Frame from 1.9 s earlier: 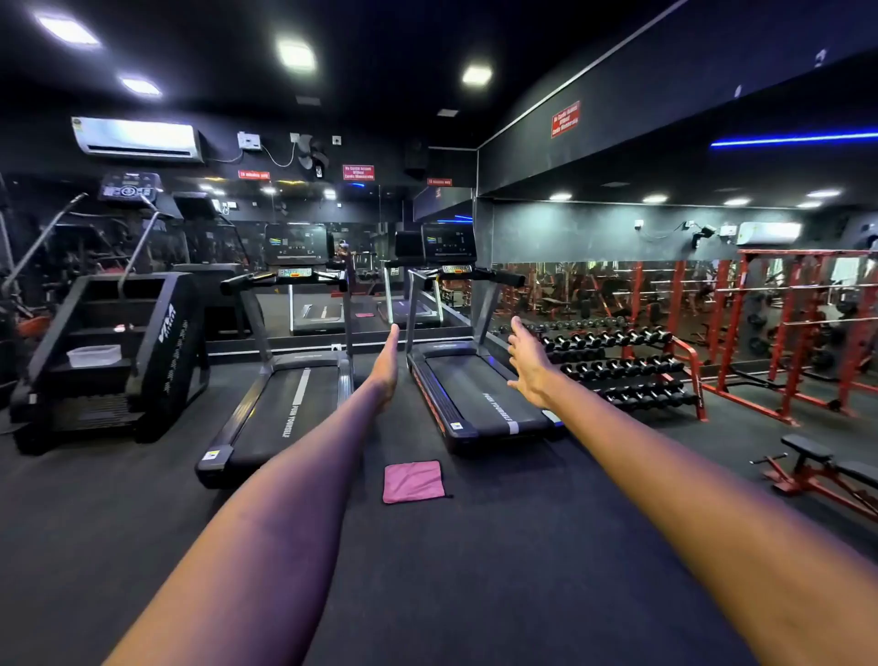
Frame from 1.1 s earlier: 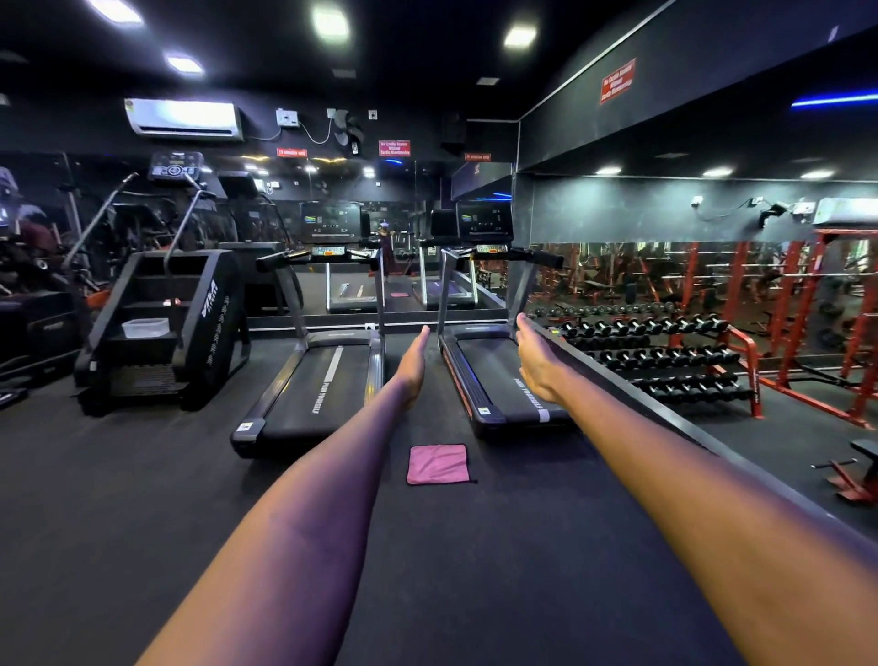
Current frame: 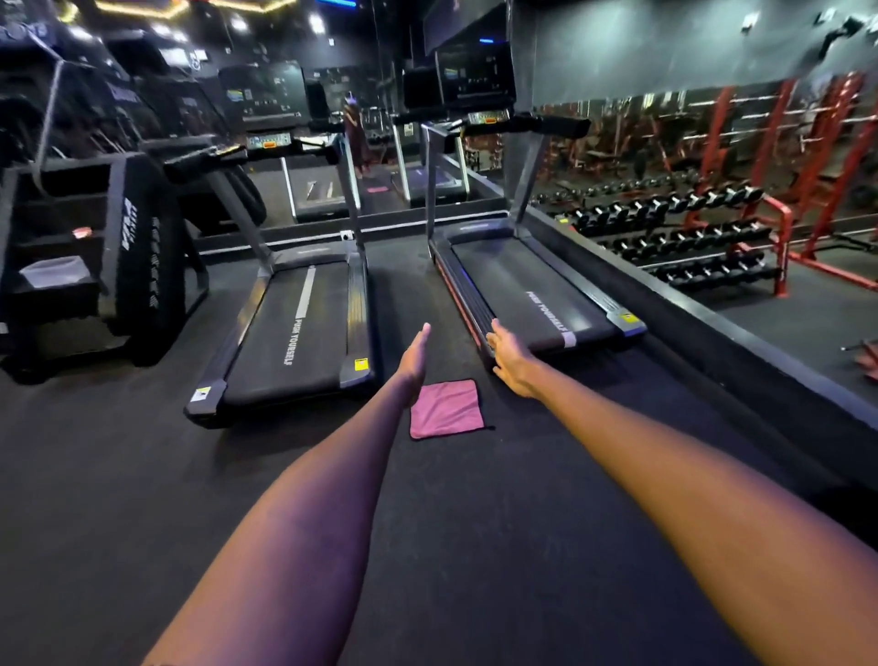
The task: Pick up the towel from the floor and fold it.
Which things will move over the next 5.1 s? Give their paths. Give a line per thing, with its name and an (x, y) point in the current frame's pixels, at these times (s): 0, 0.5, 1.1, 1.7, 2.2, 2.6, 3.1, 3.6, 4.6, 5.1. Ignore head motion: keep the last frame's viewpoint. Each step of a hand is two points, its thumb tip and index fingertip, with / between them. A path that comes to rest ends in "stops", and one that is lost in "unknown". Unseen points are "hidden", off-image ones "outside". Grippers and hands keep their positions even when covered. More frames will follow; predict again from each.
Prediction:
pink towel with black trim: (446, 409) (446, 409) (446, 409) (446, 409) (446, 409) (446, 409) (446, 409) (447, 401) (445, 337) (446, 287)
left hand: (429, 324)/(426, 330) (441, 310)/(445, 321) (434, 316)/(435, 326) (442, 348)/(441, 355) (452, 397)/(445, 398) (447, 431)/(448, 430) (446, 439)/(445, 430) (436, 416)/(440, 412) (436, 309)/(438, 304) (443, 267)/(431, 269)
right hand: (492, 321)/(485, 334) (479, 296)/(477, 316) (456, 304)/(453, 320) (459, 333)/(456, 344) (460, 393)/(459, 399) (459, 428)/(458, 430) (463, 433)/(462, 434) (458, 409)/(457, 411) (442, 303)/(439, 305) (441, 246)/(438, 247)

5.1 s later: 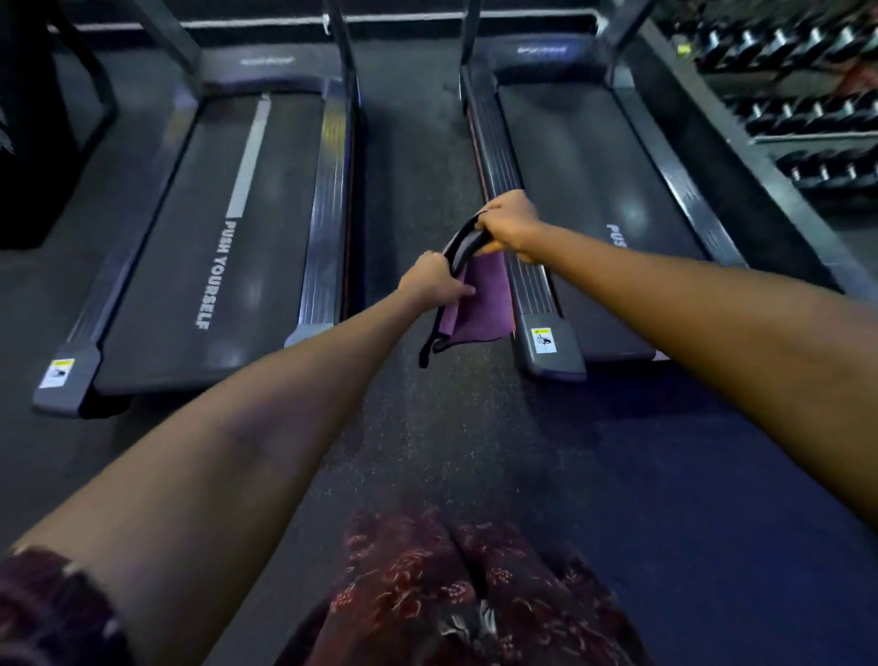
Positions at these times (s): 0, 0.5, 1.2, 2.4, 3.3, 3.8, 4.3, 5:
pink towel with black trim: (475, 295) (444, 309) (428, 230) (448, 165) (430, 240) (430, 220) (416, 214) (441, 196)
left hand: (475, 291)/(446, 276) (412, 233)/(392, 230) (348, 156)/(357, 132) outside (420, 155)/(433, 180) (396, 162)/(407, 149) (333, 170)/(336, 148) (407, 137)/(389, 101)
right hand: (482, 231)/(472, 230) (518, 200)/(516, 202) (511, 156)/(520, 157) (485, 140)/(490, 135) (477, 199)/(499, 174) (501, 162)/(489, 190) (482, 176)/(495, 174) (423, 123)/(459, 65)

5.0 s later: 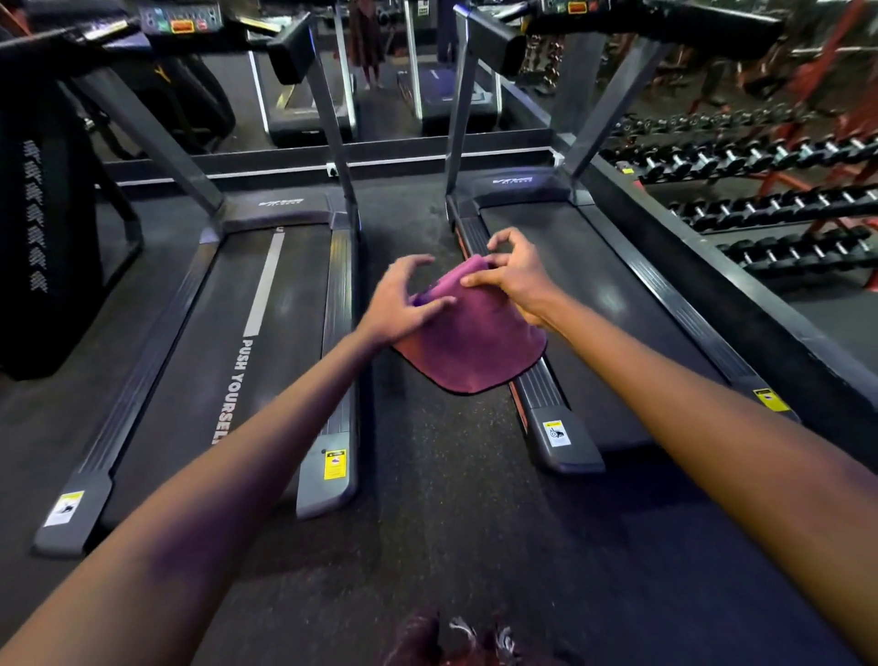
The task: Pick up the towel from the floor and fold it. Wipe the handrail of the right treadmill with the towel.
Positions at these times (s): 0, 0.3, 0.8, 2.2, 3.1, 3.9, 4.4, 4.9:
pink towel with black trim: (468, 330) (483, 346) (503, 351) (724, 332) (692, 195) (654, 54) (584, 39) (542, 28)
left hand: (455, 301)/(433, 272) (496, 291)/(479, 289) (490, 275)/(471, 291) (690, 281)/(681, 297) (665, 167)/(650, 184) (631, 25)/(628, 38) (565, 17)/(560, 23) (531, 18)/(530, 17)
right hand: (464, 288)/(490, 251) (489, 292)/(498, 266) (549, 354)/(552, 349) (755, 314)/(756, 314) (719, 157)/(715, 166) (662, 26)/(658, 37) (582, 20)/(580, 29) (530, 13)/(531, 17)

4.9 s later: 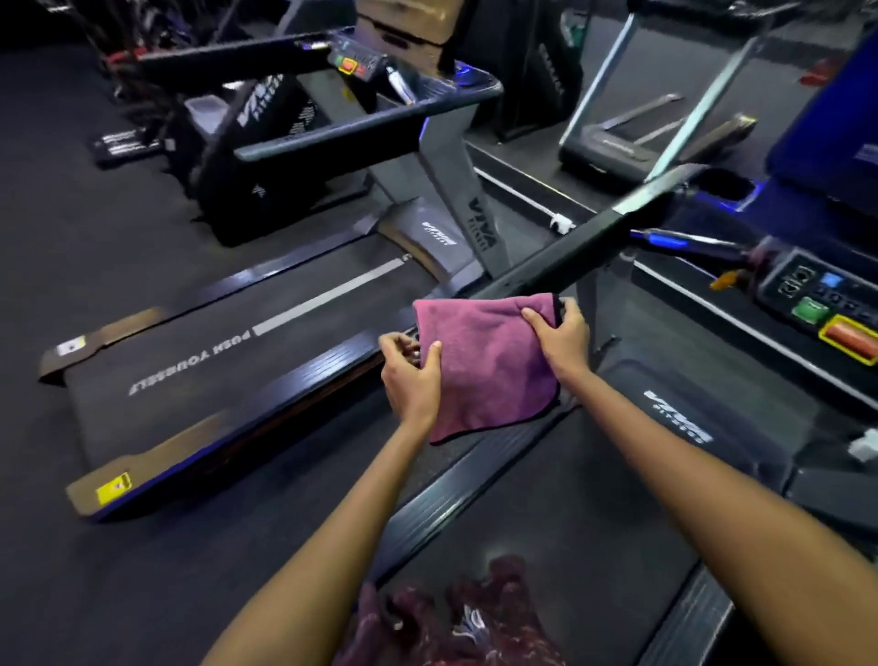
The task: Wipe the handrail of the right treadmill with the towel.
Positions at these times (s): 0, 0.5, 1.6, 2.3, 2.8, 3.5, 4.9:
pink towel with black trim: (488, 363) (483, 340) (475, 336) (520, 302) (510, 305) (518, 310) (562, 274)
left hand: (437, 344)/(412, 347) (431, 331)/(416, 333) (368, 360)/(353, 341) (453, 337)/(436, 311) (475, 365)/(430, 323) (467, 363)/(432, 318) (514, 327)/(469, 282)
right hand: (525, 312)/(544, 313) (433, 325)/(438, 323) (436, 364)/(412, 336) (474, 312)/(461, 284) (460, 308)/(459, 294) (475, 305)/(472, 288) (520, 272)/(512, 258)

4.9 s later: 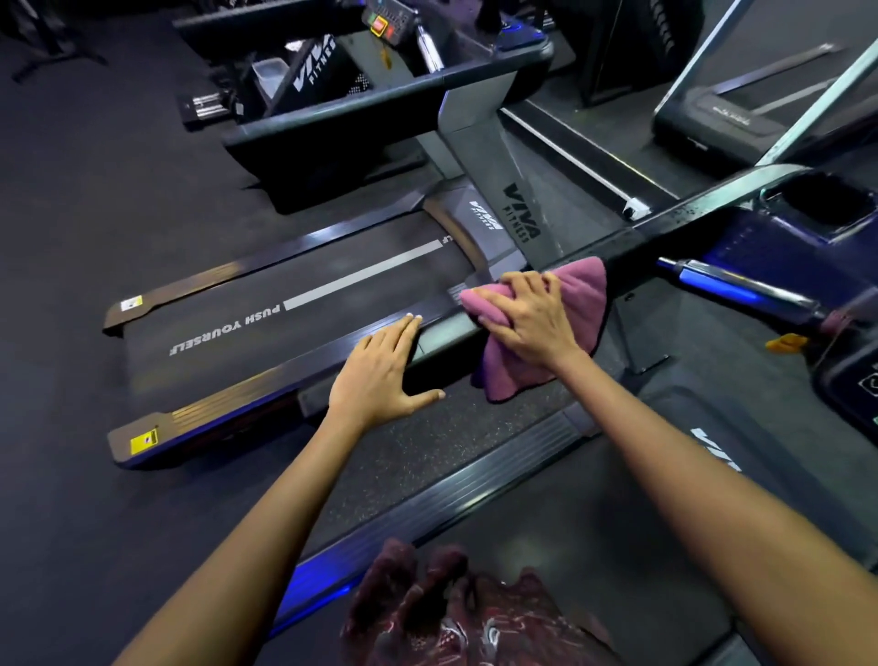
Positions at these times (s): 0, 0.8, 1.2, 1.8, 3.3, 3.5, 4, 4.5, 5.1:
pink towel with black trim: (539, 323) (501, 357) (524, 349) (547, 344) (599, 332) (601, 313) (601, 314) (602, 312) (617, 304)
left hand: (445, 389)/(412, 318) (444, 387)/(432, 307) (466, 387)/(463, 301) (490, 359)/(474, 292) (530, 316)/(510, 273) (540, 311)/(519, 270) (557, 338)/(538, 272) (553, 351)/(548, 277) (556, 336)/(550, 272)
right hand: (480, 314)/(480, 291) (459, 328)/(472, 311) (479, 314)/(502, 283) (514, 292)/(533, 271) (561, 283)/(564, 257) (552, 276)/(554, 251) (562, 280)/(560, 258) (586, 277)/(579, 257) (585, 235)/(584, 247)

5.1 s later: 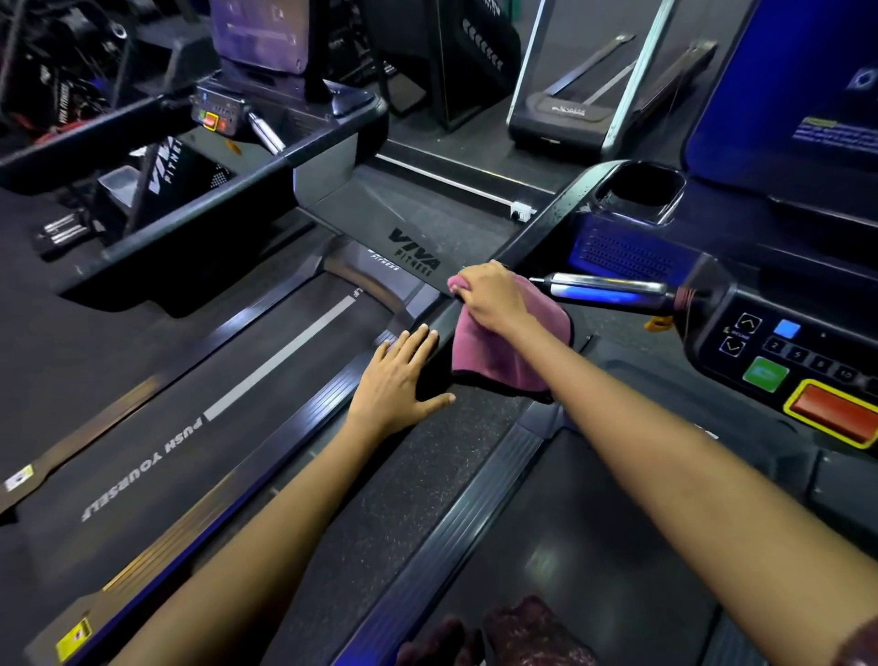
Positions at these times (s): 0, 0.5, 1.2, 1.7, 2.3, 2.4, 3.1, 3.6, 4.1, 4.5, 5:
pink towel with black trim: (508, 335) (510, 331) (517, 324) (530, 313) (531, 299) (528, 299) (543, 295) (549, 281) (577, 244) (580, 240) (578, 248)
left hand: (455, 396)/(432, 330) (453, 391)/(436, 329) (484, 336)/(462, 293) (477, 328)/(461, 293) (477, 322)/(462, 294) (477, 322)/(462, 294) (510, 308)/(472, 276) (519, 312)/(476, 272) (519, 314)/(479, 272) (529, 291)/(483, 249) (555, 287)/(504, 244)
right hand: (455, 283)/(459, 292) (465, 278)/(464, 284) (465, 290)/(474, 275) (477, 269)/(477, 272) (472, 264)/(494, 248) (476, 282)/(500, 262) (500, 273)/(499, 248) (509, 247)/(513, 237) (531, 225)/(536, 213) (531, 228)/(530, 216) (523, 236)/(522, 222)

